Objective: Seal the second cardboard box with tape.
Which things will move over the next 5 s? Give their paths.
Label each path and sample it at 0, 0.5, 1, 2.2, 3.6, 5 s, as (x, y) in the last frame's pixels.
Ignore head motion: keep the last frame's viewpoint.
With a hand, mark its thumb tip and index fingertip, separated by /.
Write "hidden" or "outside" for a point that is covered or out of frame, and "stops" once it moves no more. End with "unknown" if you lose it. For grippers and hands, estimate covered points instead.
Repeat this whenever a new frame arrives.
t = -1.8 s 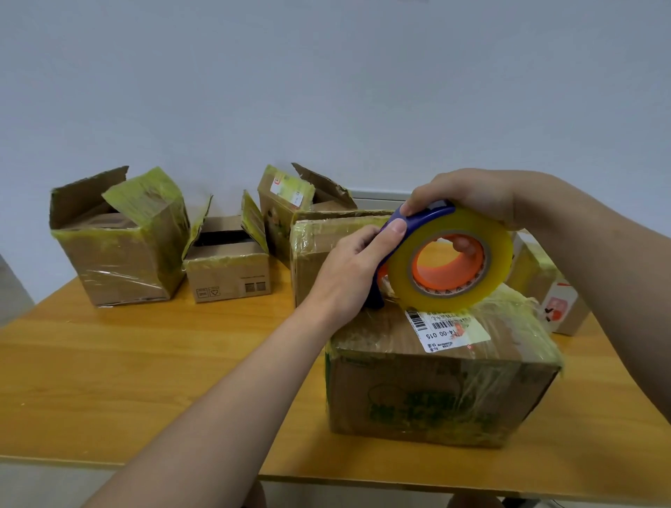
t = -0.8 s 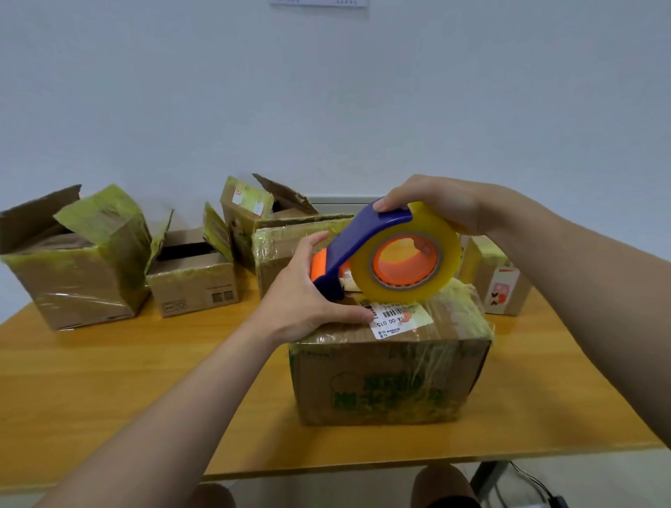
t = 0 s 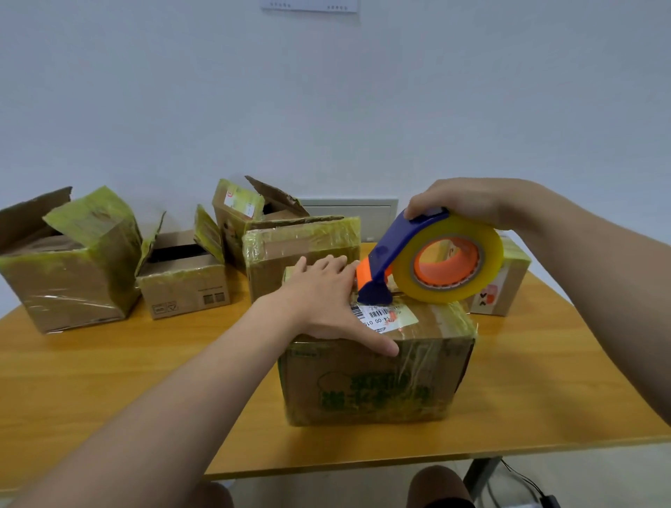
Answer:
blue and orange tape dispenser with yellowish tape roll: (432, 257) (370, 252) (391, 253) (432, 268) (477, 261) (465, 257)
taped cardboard box with green print and white label: (374, 349) (319, 354) (315, 354) (313, 350) stops
left hand: (394, 347)/(365, 264) (330, 348)/(310, 280) (322, 352)/(314, 269) (418, 330)/(378, 262) (429, 322)/(397, 284) (408, 295)/(403, 260)
right hand: (394, 214)/(407, 230) (341, 199)/(345, 218) (374, 210)/(375, 228) (421, 226)/(417, 238) (448, 214)/(448, 232) (399, 223)/(427, 231)

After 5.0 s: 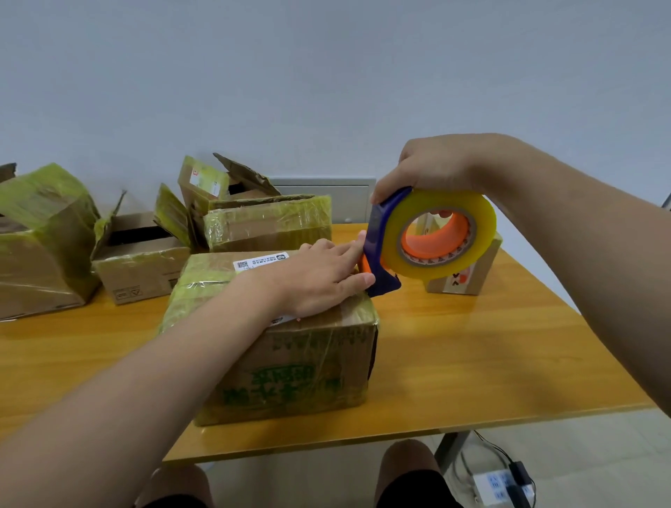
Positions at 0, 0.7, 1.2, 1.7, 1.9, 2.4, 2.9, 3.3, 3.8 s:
blue and orange tape dispenser with yellowish tape roll: (430, 235) (386, 207) (331, 205) (324, 200) (334, 201) (335, 201) (376, 189) (390, 184) (394, 201)
taped cardboard box with green print and white label: (273, 336) (273, 338) (262, 337) (261, 341) (266, 342) (269, 340) (270, 337) (322, 329) (340, 317)
left hand: (373, 275)/(371, 239) (386, 290)/(372, 291) (350, 338)/(314, 281) (298, 316)/(273, 252) (245, 307)/(219, 258) (228, 301)/(199, 264) (384, 337)/(311, 264) (417, 345)/(375, 291) (391, 308)/(381, 286)
right hand: (361, 199)/(392, 208) (375, 156)/(400, 187) (345, 172)/(335, 194) (333, 188)/(334, 200) (347, 184)/(342, 199) (350, 184)/(337, 202) (421, 160)/(386, 188) (413, 160)/(389, 188) (420, 181)/(403, 195)

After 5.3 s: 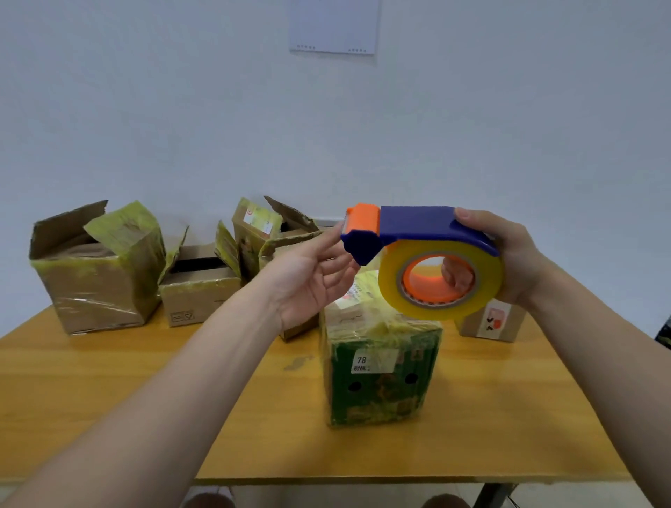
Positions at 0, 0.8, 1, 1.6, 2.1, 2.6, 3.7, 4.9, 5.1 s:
blue and orange tape dispenser with yellowish tape roll: (427, 259) (450, 289) (468, 301) (459, 293) (455, 296) (449, 296) (503, 300) (545, 300) (547, 298)
taped cardboard box with green print and white label: (377, 348) (377, 348) (377, 348) (377, 348) (377, 348) (377, 348) (390, 343) stops
left hand: (348, 226)/(361, 245) (349, 284)/(354, 283) (345, 302)/(344, 303) (342, 320)/(337, 324) (341, 324)/(337, 329) (356, 272)/(362, 263) (438, 304)/(438, 291) (476, 316)/(465, 305) (475, 315)/(469, 295)
right hand: (451, 214)/(429, 236) (476, 248)/(441, 269) (485, 263)/(461, 283) (429, 254)/(428, 276) (423, 285)/(425, 273) (418, 264)/(418, 275) (476, 277)/(482, 287) (521, 282)/(508, 278) (520, 282)/(513, 280)

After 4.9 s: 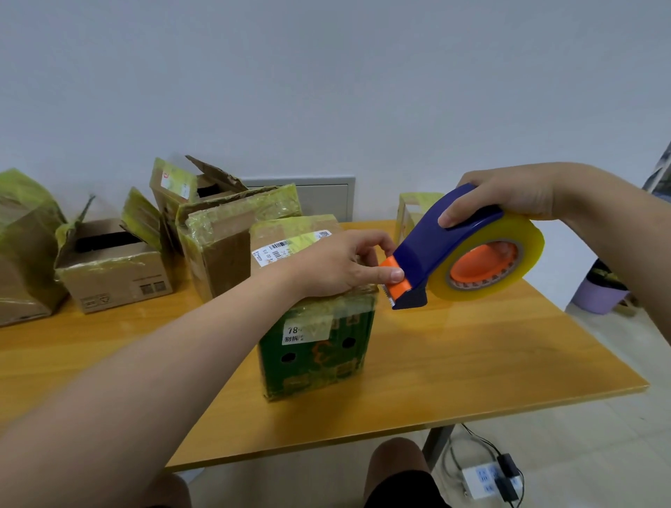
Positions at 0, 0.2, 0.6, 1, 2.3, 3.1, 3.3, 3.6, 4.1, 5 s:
blue and orange tape dispenser with yellowish tape roll: (468, 247) (468, 245) (440, 274) (419, 230) (343, 195) (342, 195) (341, 195) (342, 197) (350, 196) (400, 177)
taped cardboard box with green print and white label: (312, 308) (311, 308) (310, 308) (306, 306) (299, 301) (296, 294) (293, 294) (293, 297) stops
left hand: (402, 270)/(395, 259) (399, 270)/(399, 248) (396, 288)/(396, 250) (392, 276)/(365, 265) (327, 309)/(331, 292) (262, 292)/(286, 287) (252, 293)/(281, 285) (247, 291)/(286, 275) (352, 305)/(349, 277) (378, 284)/(351, 262)
right hand: (440, 230)/(435, 226) (438, 229)/(436, 228) (373, 267)/(409, 267) (374, 204)/(415, 214) (354, 181)/(336, 203) (353, 182)/(335, 206) (357, 184)/(340, 202) (358, 185)/(342, 197) (368, 181)/(347, 195) (416, 160)/(392, 179)

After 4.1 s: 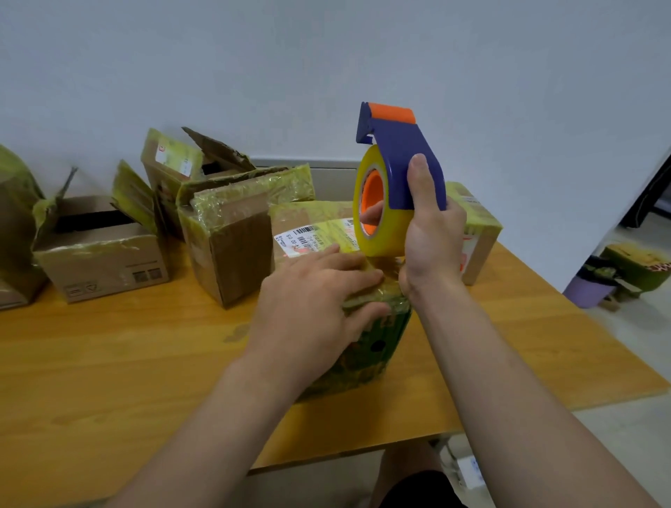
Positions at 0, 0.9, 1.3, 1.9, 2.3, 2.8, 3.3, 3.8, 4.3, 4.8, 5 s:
blue and orange tape dispenser with yellowish tape roll: (394, 178) (456, 158) (441, 160) (394, 173) (439, 164) (434, 168) (429, 166) (407, 172) (379, 177) (428, 202) (434, 203)
taped cardboard box with green print and white label: (339, 299) (333, 293) (323, 299) (328, 309) (356, 304) (345, 310) (343, 306) (358, 308) (341, 306) (345, 310) (345, 310)
left hand: (398, 304)/(387, 271) (418, 280)/(383, 254) (424, 298)/(395, 262) (415, 316)/(335, 275) (294, 274)/(341, 244) (459, 331)/(416, 309) (457, 332)/(413, 270) (337, 334)/(362, 268) (335, 300)/(317, 252) (274, 150)/(311, 186) (287, 162)/(321, 193)
right hand: (420, 161)/(389, 177) (481, 139)/(443, 161) (468, 146)/(434, 162) (415, 149)/(381, 179) (464, 135)/(430, 166) (463, 141)/(428, 173) (454, 135)/(415, 175) (429, 143)/(397, 182) (409, 122)/(382, 164) (529, 130)/(427, 165) (535, 132)/(431, 172)

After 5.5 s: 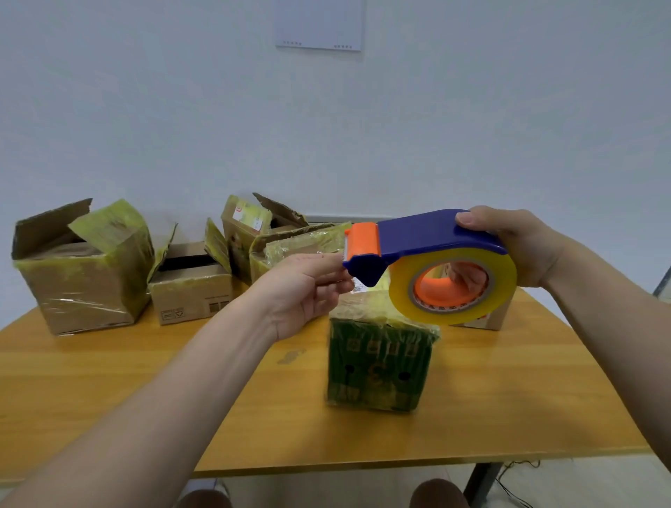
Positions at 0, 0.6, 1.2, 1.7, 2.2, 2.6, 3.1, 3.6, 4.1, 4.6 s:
blue and orange tape dispenser with yellowish tape roll: (437, 264) (463, 288) (441, 286) (429, 290) (430, 289) (430, 289) (461, 292) (490, 291) (490, 294) (522, 297)
left hand: (348, 263)/(358, 266) (342, 284)/(345, 291) (340, 304)/(336, 315) (336, 312)/(316, 327) (379, 259)/(401, 274) (383, 270)/(393, 273) (392, 291)/(407, 289) (416, 303)/(422, 297) (414, 307)/(430, 299) (452, 314)/(442, 319)
right hand: (479, 224)/(436, 245) (482, 247)/(463, 279) (412, 252)/(421, 275) (392, 263)/(396, 279) (406, 256)/(408, 274) (405, 246)/(401, 259) (438, 246)/(446, 271) (461, 257)/(472, 273) (468, 251)/(461, 267) (496, 249)/(482, 264)

